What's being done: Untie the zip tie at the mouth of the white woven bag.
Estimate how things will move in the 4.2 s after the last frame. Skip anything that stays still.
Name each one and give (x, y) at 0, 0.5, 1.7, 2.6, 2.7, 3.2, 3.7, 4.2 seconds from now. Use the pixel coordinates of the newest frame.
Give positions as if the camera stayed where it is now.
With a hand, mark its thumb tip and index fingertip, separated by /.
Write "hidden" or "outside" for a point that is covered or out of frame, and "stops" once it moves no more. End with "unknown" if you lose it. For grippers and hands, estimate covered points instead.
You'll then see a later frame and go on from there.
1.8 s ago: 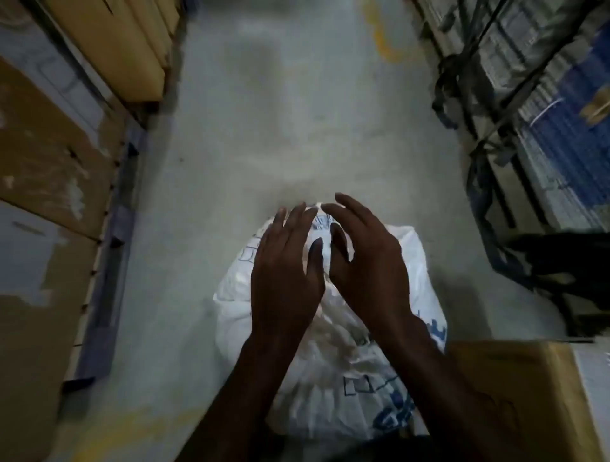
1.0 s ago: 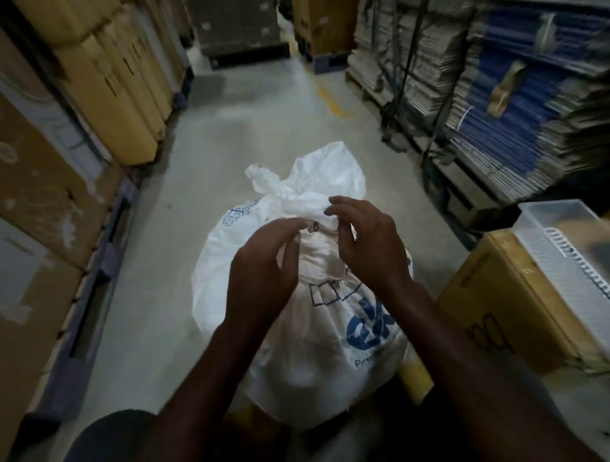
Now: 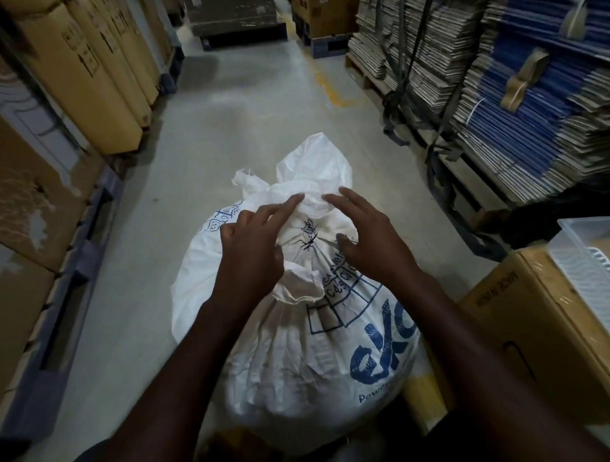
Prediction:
white woven bag: (297, 300) (297, 304) (296, 304) (290, 310) (290, 310) (290, 314) (289, 318) (289, 314)
black zip tie: (310, 238) (310, 238) (305, 243) (285, 254) (284, 257) (280, 263) (276, 265) (281, 259)
left hand: (270, 250)/(292, 189) (316, 237)/(296, 223) (288, 233)/(304, 234) (287, 261)/(279, 246) (285, 261)/(278, 249) (286, 266)/(280, 261) (280, 270)/(275, 265) (282, 266)/(276, 251)
right hand: (343, 239)/(327, 198) (351, 223)/(348, 216) (321, 247)/(311, 246) (304, 253)/(297, 255) (301, 258)/(293, 259) (305, 260)/(292, 255) (289, 265)/(283, 251) (297, 257)/(290, 250)

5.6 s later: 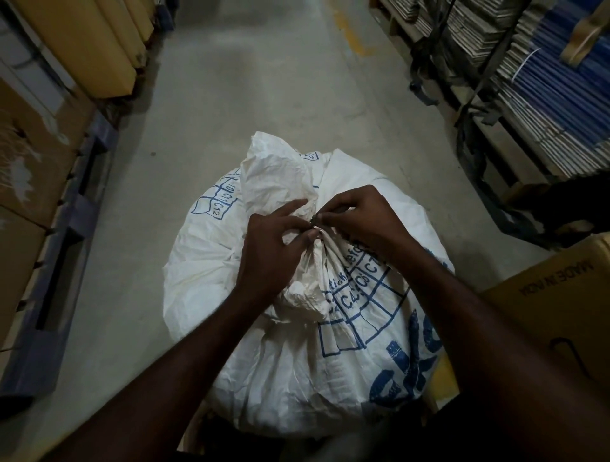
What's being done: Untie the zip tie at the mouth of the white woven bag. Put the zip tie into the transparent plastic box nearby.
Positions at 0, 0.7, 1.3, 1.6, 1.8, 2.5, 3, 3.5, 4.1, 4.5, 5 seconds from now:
white woven bag: (305, 291) (314, 290) (337, 324) (337, 324) (337, 324) (337, 324) (337, 324) (337, 324) (337, 324) (337, 324) (310, 314)
black zip tie: (314, 225) (329, 218) (561, 200) outside outside hidden outside outside outside outside hidden
left hand: (314, 233)/(315, 229) (322, 216)/(324, 213) (456, 224)/(436, 162) (432, 252)/(449, 241) (423, 250)/(432, 238) outside outside outside outside (458, 315)/(485, 268) (233, 251)/(248, 220)
right hand: (322, 209)/(324, 219) (337, 233)/(330, 219) (447, 206)/(435, 190) (594, 200)/(542, 192) outside/(592, 194) outside outside outside outside (540, 293)/(517, 260) (356, 217)/(336, 196)

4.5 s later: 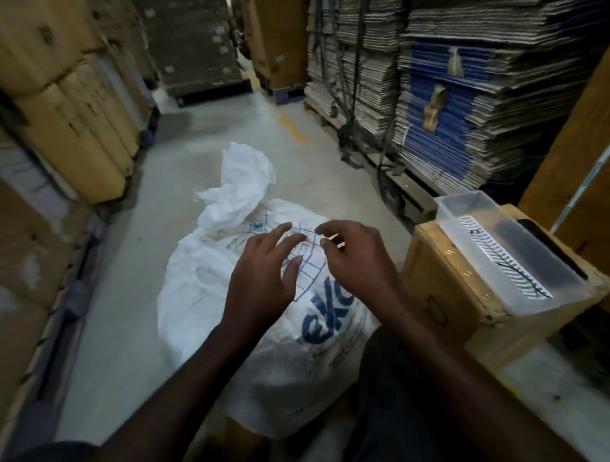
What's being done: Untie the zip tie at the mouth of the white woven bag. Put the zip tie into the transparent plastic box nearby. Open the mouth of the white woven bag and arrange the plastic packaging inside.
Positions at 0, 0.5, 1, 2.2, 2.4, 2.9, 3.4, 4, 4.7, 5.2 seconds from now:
white woven bag: (267, 310) (241, 292) (246, 278) (258, 280) (255, 280) (253, 275) (256, 280) (249, 274) (250, 272) (252, 282)
left hand: (297, 257)/(302, 233) (196, 257)/(203, 239) (220, 218)/(215, 224) (241, 248)/(251, 243) (255, 250)/(264, 247) (216, 248)/(201, 271) (214, 296)/(172, 251) (233, 248)/(238, 234) (216, 246)/(211, 229) (253, 284)/(244, 264)
right hand: (325, 238)/(317, 228) (260, 230)/(248, 221) (252, 240)/(227, 214) (272, 267)/(264, 245) (281, 271)/(263, 264) (270, 246)/(265, 237) (279, 266)/(304, 253) (252, 229)/(237, 219) (294, 215)/(281, 196) (269, 263)/(273, 265)

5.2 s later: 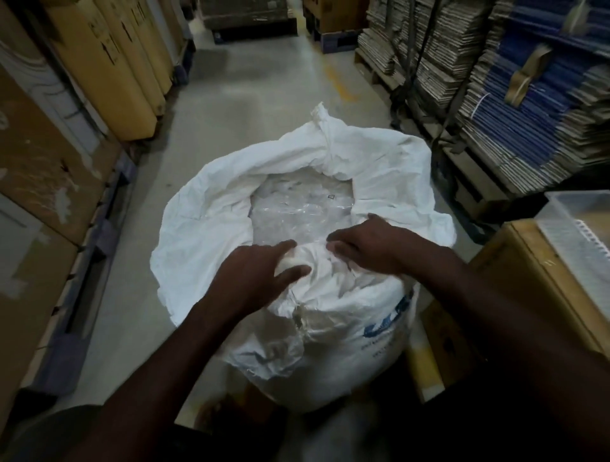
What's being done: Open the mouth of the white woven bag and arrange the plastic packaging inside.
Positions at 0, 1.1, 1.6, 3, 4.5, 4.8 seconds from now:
white woven bag: (305, 262) (313, 299) (306, 293) (305, 288) (307, 280) (311, 283)
left hand: (309, 266)/(297, 239) (304, 349)/(266, 249) (249, 272)/(265, 238) (290, 290)/(281, 269) (296, 290)/(275, 224) (282, 266)/(275, 234)
right hand: (329, 243)/(329, 245) (329, 286)/(320, 241) (327, 264)/(312, 212) (323, 305)/(295, 244) (329, 285)/(330, 265) (332, 249)/(298, 212)

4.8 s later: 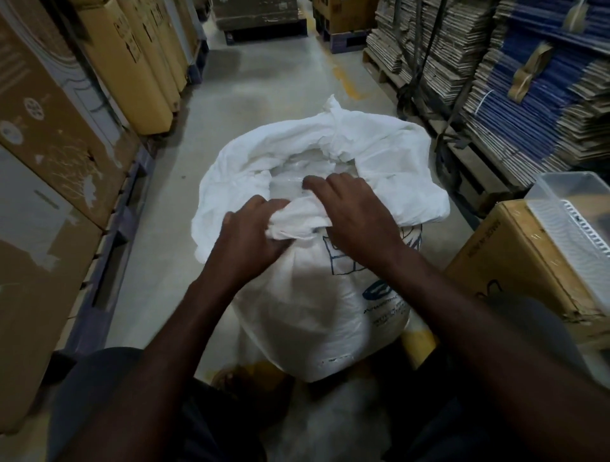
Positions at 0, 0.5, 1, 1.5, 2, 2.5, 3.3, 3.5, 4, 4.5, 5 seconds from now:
white woven bag: (319, 243) (322, 243) (313, 242) (316, 243) (308, 244) (283, 252) (303, 250) (301, 249) (300, 252) (298, 254) (253, 255)
left hand: (295, 229)/(289, 202) (323, 279)/(313, 221) (297, 256)/(301, 242) (336, 254)/(327, 236) (305, 269)/(301, 248) (265, 285)/(281, 238) (315, 253)/(313, 197) (300, 235)/(297, 223) (322, 227)/(308, 223) (333, 276)/(338, 266) (234, 231)/(231, 229)
right hand: (338, 212)/(310, 180) (343, 232)/(325, 216) (339, 271)/(310, 209) (336, 243)/(332, 221) (360, 231)/(361, 214) (299, 269)/(287, 238) (339, 206)/(331, 190) (339, 229)/(324, 211) (361, 216)/(335, 183) (376, 254)/(342, 231) (286, 256)/(293, 238)

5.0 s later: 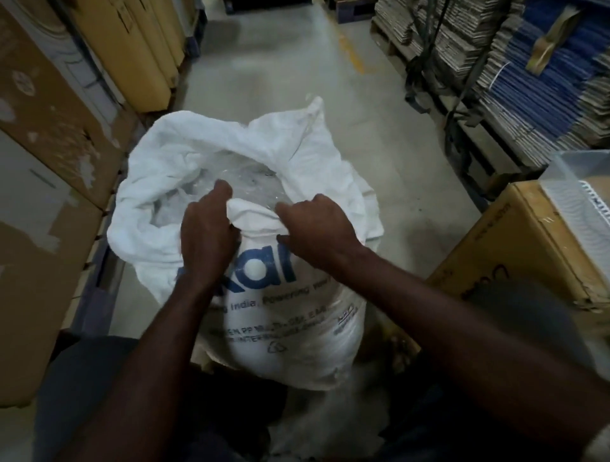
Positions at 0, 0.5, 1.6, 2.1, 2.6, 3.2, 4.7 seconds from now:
white woven bag: (250, 238) (249, 249) (248, 247) (250, 248) (232, 259) (248, 257) (230, 233)
left hand: (229, 212)/(226, 211) (269, 258)/(266, 213) (287, 235)/(274, 247) (286, 277)/(288, 244) (288, 266)/(262, 263) (316, 290)/(314, 273) (212, 238)/(221, 213)
right hand: (284, 239)/(291, 220) (269, 243)/(268, 220) (313, 224)/(304, 207) (321, 242)/(298, 198) (294, 259)/(282, 238) (351, 253)/(320, 223) (264, 237)/(248, 212)

